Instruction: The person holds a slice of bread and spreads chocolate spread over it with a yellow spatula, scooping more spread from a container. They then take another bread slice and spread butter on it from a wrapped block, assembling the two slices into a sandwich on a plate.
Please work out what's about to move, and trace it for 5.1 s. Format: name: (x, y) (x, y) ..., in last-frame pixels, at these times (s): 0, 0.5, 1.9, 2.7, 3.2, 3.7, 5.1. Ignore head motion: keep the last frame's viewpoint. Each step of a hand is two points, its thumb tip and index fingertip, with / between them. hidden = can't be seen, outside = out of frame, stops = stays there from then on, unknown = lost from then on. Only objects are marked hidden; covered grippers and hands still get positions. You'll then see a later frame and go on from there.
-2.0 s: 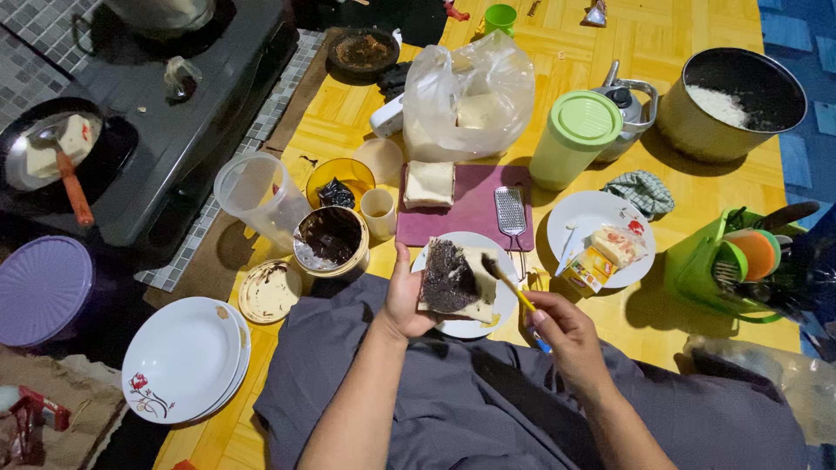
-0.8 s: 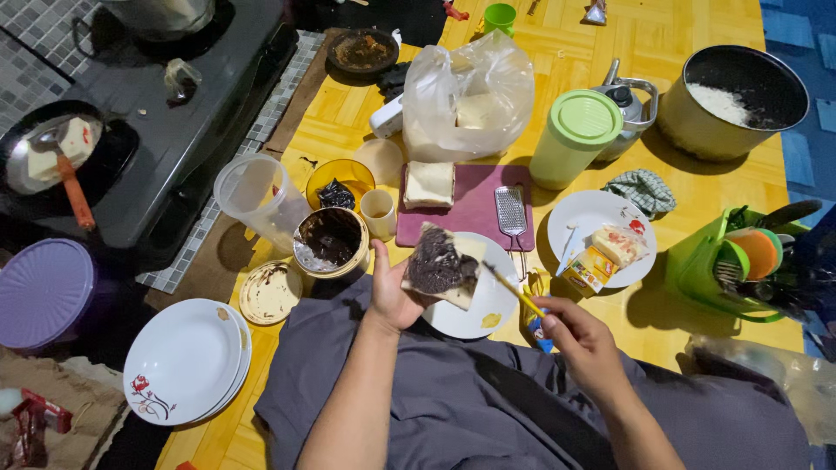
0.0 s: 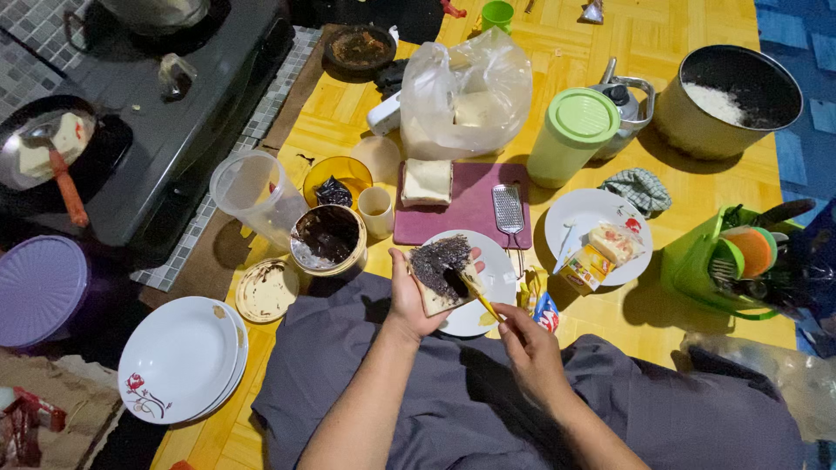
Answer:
bread slice with chocolate spread: (443, 274) (444, 273) (454, 277) (451, 268) (443, 266) (432, 259) (447, 252)
yellow spatula: (481, 296) (466, 305) (460, 317) (489, 295) (483, 305) (510, 294) (494, 287)
left hand: (388, 247)/(460, 240) (387, 250)/(456, 238) (401, 246)/(471, 243) (387, 247)/(460, 244) (381, 252)/(443, 246) (358, 246)/(427, 232) (372, 249)/(441, 233)
right hand: (502, 328)/(495, 309) (489, 338)/(481, 320) (489, 344)/(481, 327) (514, 326)/(507, 304) (509, 332)/(504, 315) (543, 324)/(529, 317) (515, 329)/(505, 296)

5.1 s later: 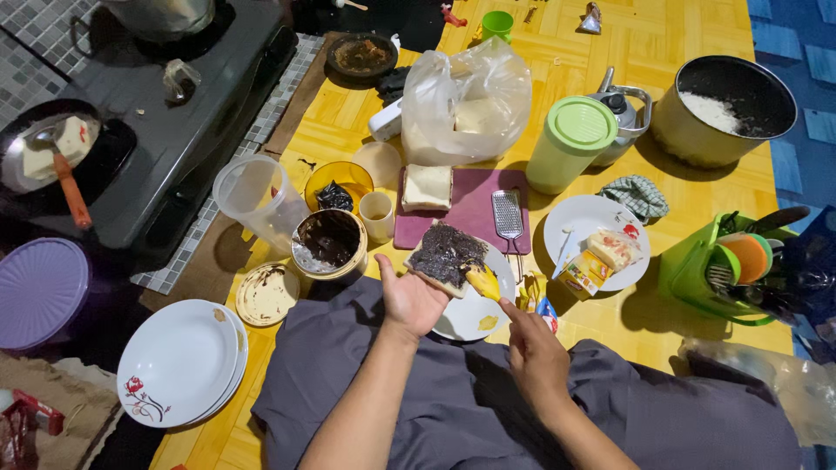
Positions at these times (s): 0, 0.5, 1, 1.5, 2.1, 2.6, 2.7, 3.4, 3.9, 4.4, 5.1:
bread slice with chocolate spread: (447, 257) (432, 250) (449, 259) (435, 251) (453, 262) (451, 260) (451, 260) (458, 258) (459, 257) (468, 263) (478, 271)
yellow spatula: (494, 292) (513, 288) (492, 293) (500, 294) (481, 291) (468, 307) (468, 309) (473, 289) (480, 297) (469, 296) (468, 298)
left hand: (373, 253)/(441, 238) (359, 248)/(429, 226) (377, 248)/(450, 234) (363, 244)/(434, 223) (402, 249)/(456, 237) (399, 249)/(451, 236) (398, 249)/(450, 237) (405, 249)/(462, 239) (402, 250)/(458, 237) (413, 252)/(464, 241) (424, 256)/(474, 249)
right hand: (514, 334)/(504, 301) (535, 334)/(527, 300) (521, 325)/(508, 298) (527, 333)/(518, 304) (510, 331)/(498, 299) (499, 343)/(484, 312) (499, 345)/(484, 314) (502, 331)/(489, 299) (508, 336)/(497, 309) (498, 337)/(486, 305) (496, 340)/(484, 312)

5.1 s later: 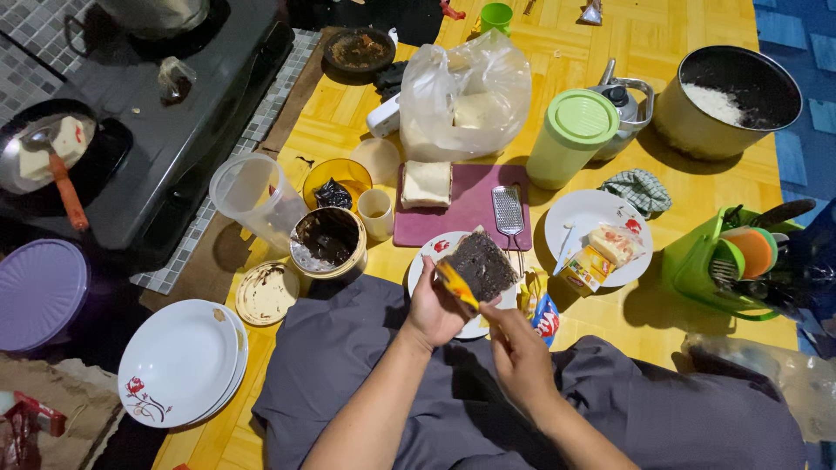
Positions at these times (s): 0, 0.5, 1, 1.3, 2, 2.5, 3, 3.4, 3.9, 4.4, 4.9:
bread slice with chocolate spread: (478, 268) (474, 272) (464, 267) (462, 264) (451, 259) (445, 254) (446, 255) (471, 277) (467, 274) (465, 275) (460, 270)
yellow spatula: (468, 295) (539, 276) (517, 276) (502, 282) (502, 286) (504, 288) (530, 277) (526, 285) (517, 295) stops
left hand: (424, 253)/(474, 245) (416, 247)/(477, 242) (399, 247)/(469, 238) (395, 248)/(466, 236) (381, 249)/(451, 234) (372, 248)/(445, 230) (370, 243)/(446, 226) (405, 246)/(476, 242) (400, 246)/(472, 238) (399, 244)/(470, 237) (392, 246)/(466, 244)
right hand: (497, 337)/(485, 309) (557, 311)/(547, 291) (538, 311)/(535, 290) (532, 322)/(519, 293) (531, 320)/(519, 294) (535, 325)/(523, 296) (548, 306)/(545, 290) (543, 312)/(541, 297) (550, 314)/(541, 296) stops

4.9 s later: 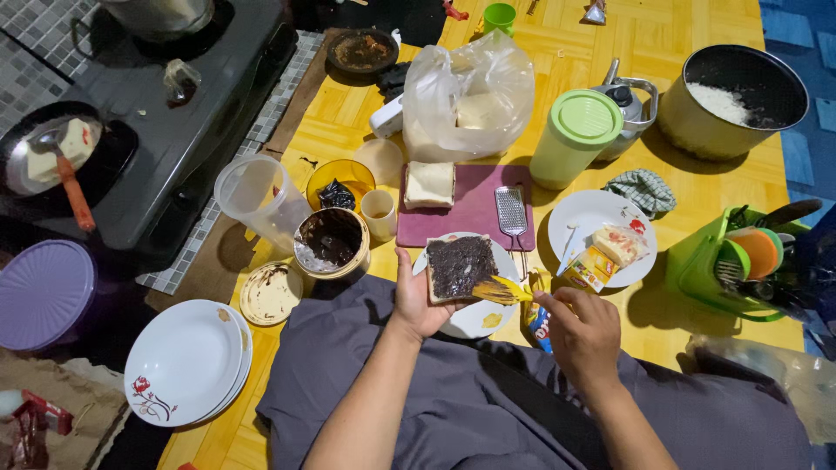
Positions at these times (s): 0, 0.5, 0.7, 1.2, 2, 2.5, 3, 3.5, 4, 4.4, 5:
bread slice with chocolate spread: (461, 269) (457, 265) (446, 258) (385, 227) (224, 241) (218, 242) (230, 239) (379, 252) (445, 273) (444, 268) (464, 292)
yellow spatula: (515, 292) (522, 292) (530, 288) (531, 273) (392, 246) (323, 233) (326, 233) (471, 264) (502, 288) (499, 299) (515, 273)
left hand: (393, 246)/(467, 243) (383, 244)/(458, 235) (374, 243)/(441, 226) (308, 240)/(370, 200) (176, 295)/(199, 238) (173, 297)/(192, 240) (180, 285)/(207, 229) (327, 227)/(379, 218) (412, 244)/(450, 247) (408, 247)/(447, 243) (408, 245)/(473, 255)
right hand: (554, 312)/(540, 294) (561, 313)/(546, 294) (570, 313)/(559, 292) (542, 307)/(548, 290) (346, 243)/(350, 244) (342, 244)/(345, 242) (354, 257)/(343, 239) (504, 288)/(495, 272) (544, 299)/(528, 287) (536, 319)/(527, 303) (554, 295)/(539, 276)

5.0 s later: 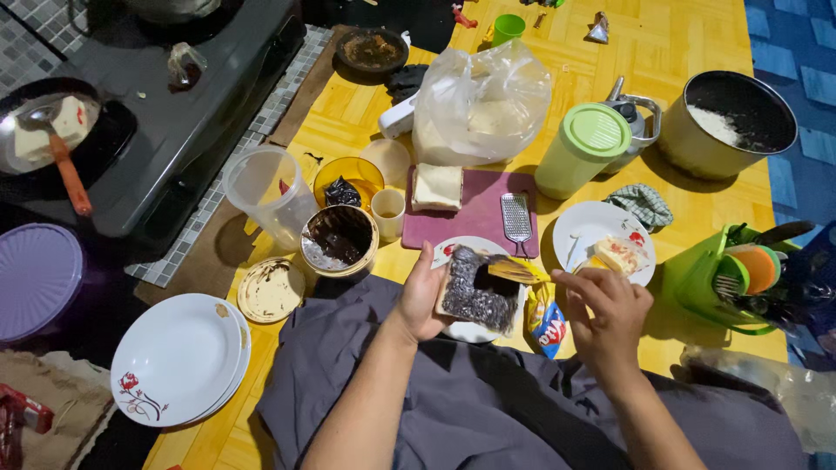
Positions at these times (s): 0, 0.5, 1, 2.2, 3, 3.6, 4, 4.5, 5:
bread slice with chocolate spread: (479, 290) (482, 294) (465, 282) (240, 228) (271, 223) (440, 243) (437, 235) (419, 227) (427, 230)
yellow spatula: (532, 273) (521, 274) (532, 271) (335, 238) (377, 226) (493, 229) (461, 253) (454, 273) (456, 277)
left hand: (426, 240)/(489, 254) (454, 255)/(485, 257) (434, 250)/(466, 253) (191, 280)/(209, 227) (217, 253)/(252, 208) (400, 244)/(431, 212) (402, 245)/(429, 212) (381, 235)/(416, 207) (389, 233)/(423, 209)
right hand: (569, 296)/(556, 277) (560, 289)/(544, 272) (575, 285)/(559, 271) (351, 243)/(353, 244) (405, 250)/(404, 237) (533, 273)/(521, 249) (504, 297)/(487, 268) (503, 314)/(483, 285) (508, 313)/(485, 285)

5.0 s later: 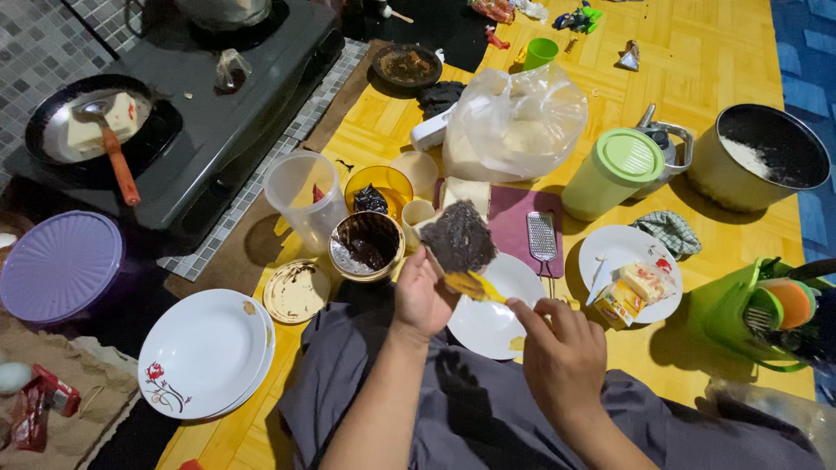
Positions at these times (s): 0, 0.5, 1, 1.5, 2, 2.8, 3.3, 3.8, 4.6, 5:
bread slice with chocolate spread: (458, 243) (474, 256) (450, 241) (469, 253) (463, 249) (449, 242) (317, 223) (292, 227) stops
yellow spatula: (486, 290) (524, 239) (501, 302) (517, 244) (514, 259) (515, 262) (478, 270) (414, 249) (399, 253) (413, 260)
left hand: (422, 243)/(455, 221) (440, 253)/(464, 221) (420, 246)/(443, 218) (440, 253)/(461, 219) (435, 248)/(461, 220) (413, 243)/(443, 217) (284, 247)/(294, 212) (262, 257)/(264, 220) stops
right hand: (536, 329)/(515, 300) (565, 284)/(550, 254) (551, 339)/(531, 314) (558, 285)/(540, 261) (561, 299)/(544, 274) (559, 295)/(541, 271) (509, 300)/(499, 286) (442, 273)/(432, 253) (434, 283)/(418, 260) (430, 287)/(426, 271)

